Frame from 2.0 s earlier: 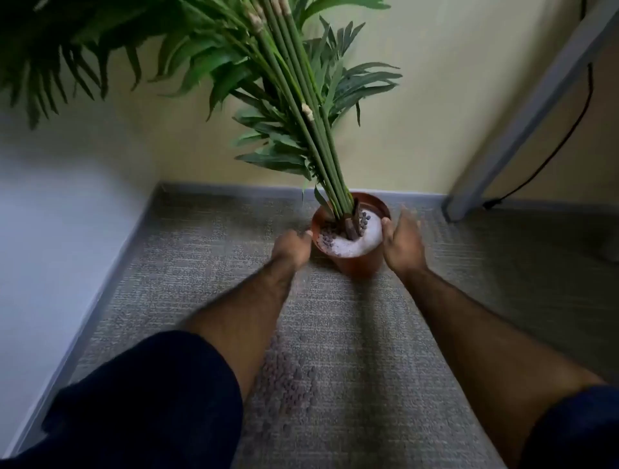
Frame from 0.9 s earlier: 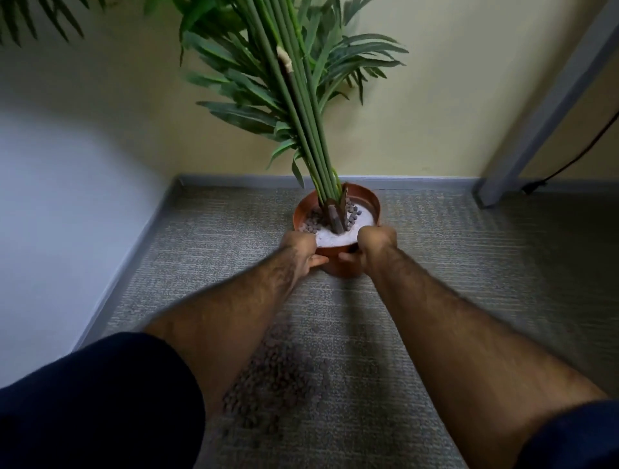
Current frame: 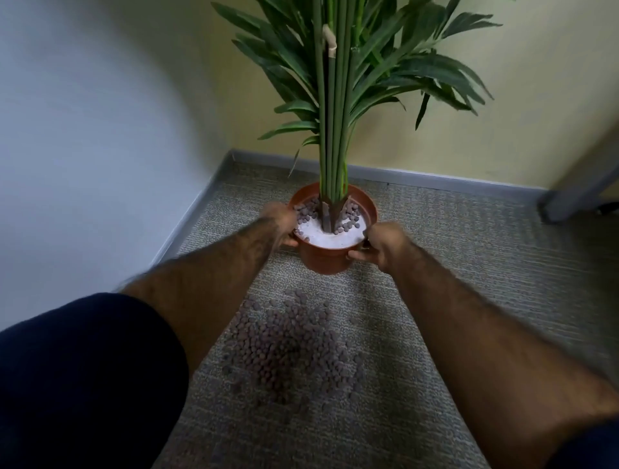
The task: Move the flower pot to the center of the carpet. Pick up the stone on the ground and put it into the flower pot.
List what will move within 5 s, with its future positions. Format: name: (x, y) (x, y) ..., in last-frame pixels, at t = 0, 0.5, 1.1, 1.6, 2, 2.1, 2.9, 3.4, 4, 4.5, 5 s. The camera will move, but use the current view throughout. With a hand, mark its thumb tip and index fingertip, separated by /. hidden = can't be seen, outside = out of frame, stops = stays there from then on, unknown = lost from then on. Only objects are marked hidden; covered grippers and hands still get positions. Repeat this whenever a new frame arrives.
handful of brown pebbles: hidden hidden hidden (291, 333) (298, 329) (299, 327) (317, 240) (331, 224) hidden hidden hidden
left hand: (294, 215)/(295, 218) (250, 326)/(229, 286) (277, 377)/(251, 329) (280, 353)/(271, 333) (277, 329)/(269, 335) (268, 318)/(263, 328) (282, 224)/(296, 216) (295, 200)/(322, 196) (280, 216)/(293, 216) (288, 436)/(244, 391) (292, 367)/(256, 329)
right hand: (367, 236)/(359, 230) (346, 354)/(370, 335) (303, 374)/(327, 335) (308, 342)/(315, 336) (324, 313)/(323, 324) (339, 304)/(332, 317) (334, 231)/(327, 225) unknown

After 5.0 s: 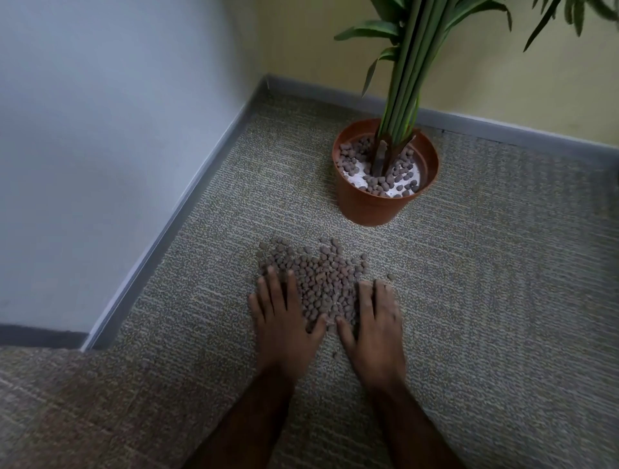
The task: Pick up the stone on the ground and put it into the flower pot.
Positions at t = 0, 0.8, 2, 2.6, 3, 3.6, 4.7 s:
handful of brown pebbles: hidden (317, 273) (337, 259) (383, 177) hidden hidden hidden
left hand: (325, 317)/(289, 276) (315, 291)/(302, 270) (300, 230)/(309, 236) (342, 138)/(382, 141) (335, 146)/(365, 159) (291, 266)/(276, 248) (321, 303)/(283, 260)
right hand: (340, 318)/(365, 283) (329, 280)/(341, 270) (358, 241)/(352, 237) unknown

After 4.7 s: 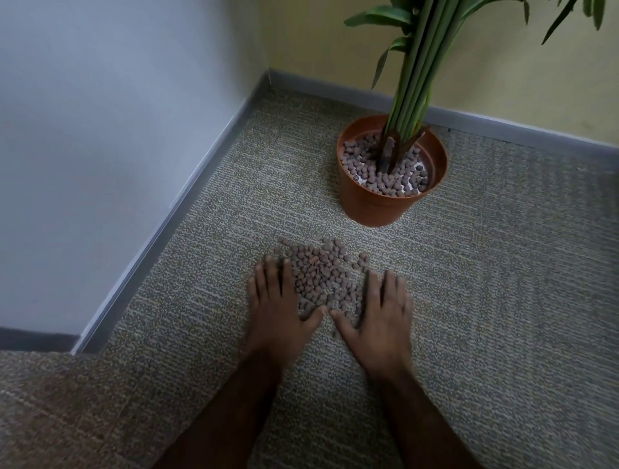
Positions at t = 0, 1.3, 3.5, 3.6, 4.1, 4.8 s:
handful of brown pebbles: (322, 277) (326, 258) hidden hidden hidden hidden
handful of brown pebbles: hidden hidden hidden (338, 275) (332, 267) (318, 279)
left hand: (323, 306)/(284, 261) (320, 264)/(309, 259) (317, 124)/(348, 117) (304, 148)/(326, 144) (319, 278)/(306, 252) (321, 286)/(310, 243)
right hand: (335, 309)/(376, 270) (335, 265)/(345, 264) (476, 154)/(450, 144) (481, 189)/(461, 176) (343, 296)/(359, 269) (326, 297)/(322, 255)

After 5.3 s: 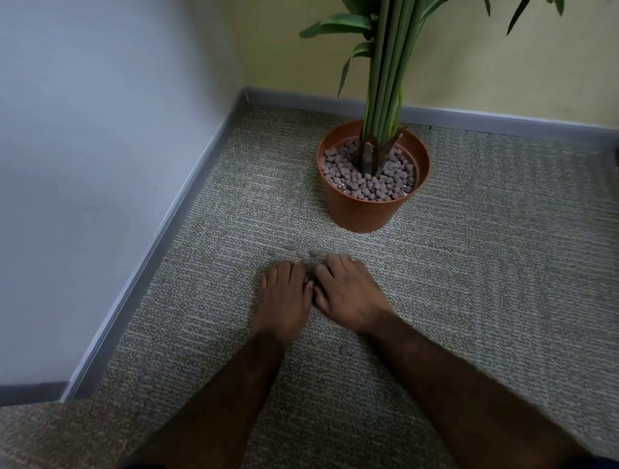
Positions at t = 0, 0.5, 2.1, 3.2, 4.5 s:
handful of brown pebbles: (312, 277) (314, 284) (385, 182) hidden hidden
handful of brown pebbles: hidden hidden (363, 307) (314, 289) (312, 280)
left hand: (307, 283)/(299, 277) (308, 274)/(299, 278) (340, 147)/(374, 150) (303, 327)/(270, 282) (312, 290)/(308, 271)
right hand: (316, 285)/(325, 277) (317, 297)/(325, 287) (427, 161)/(395, 158) (337, 357)/(337, 290) (316, 290)/(321, 273)

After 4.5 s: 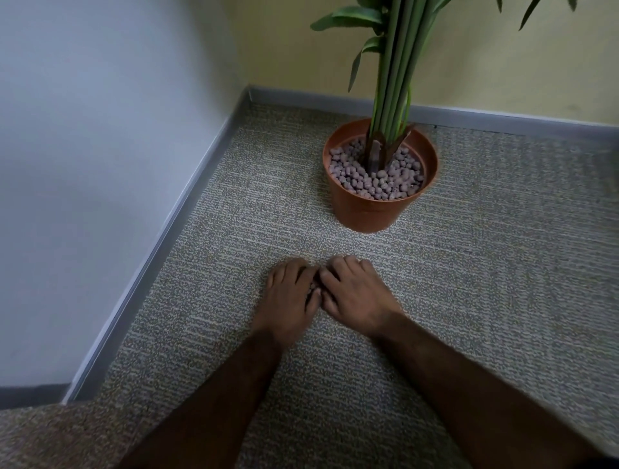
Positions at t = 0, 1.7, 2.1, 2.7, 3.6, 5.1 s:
handful of brown pebbles: (317, 280) (355, 278) (391, 201) hidden hidden hidden
handful of brown pebbles: hidden hidden hidden (368, 299) (345, 284) (407, 283)
left hand: (318, 291)/(313, 272) (316, 246)/(321, 258) (342, 175)/(365, 162) (344, 135)/(364, 152) (339, 290)/(339, 265) (326, 247)/(321, 272)
right hand: (322, 291)/(326, 274) (379, 264)/(376, 265) (420, 194)/(398, 172) (449, 154)/(423, 152) (344, 300)/(349, 272) (411, 257)/(410, 273)

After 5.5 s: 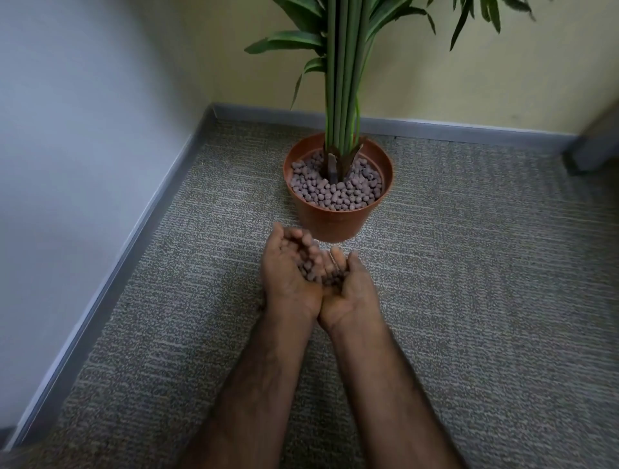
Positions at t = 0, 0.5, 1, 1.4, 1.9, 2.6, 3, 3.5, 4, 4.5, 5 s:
handful of brown pebbles: (322, 273) (351, 187) hidden hidden hidden hidden hidden hidden hidden hidden hidden
handful of brown pebbles: hidden hidden (282, 309) (272, 306) (272, 304) (271, 296) (268, 302) (296, 291) (372, 183) hidden hidden
left hand: (282, 221)/(301, 234) (294, 167)/(325, 159) (296, 150)/(319, 162) (277, 306)/(265, 302) (274, 315)/(273, 290) (238, 294)/(223, 269) (250, 290)/(239, 263) (256, 283)/(252, 256) (254, 282)/(251, 256) (255, 283)/(253, 257) (286, 317)/(289, 303)
right hand: (346, 250)/(325, 249) (382, 168)/(339, 153) (401, 158)/(387, 154) (355, 328)/(360, 324) (281, 313)/(284, 308) (264, 301)/(274, 300) (261, 302)/(271, 301) (288, 287)/(293, 297) (383, 160)/(389, 164) (384, 151)/(370, 149) (297, 312)/(295, 314)

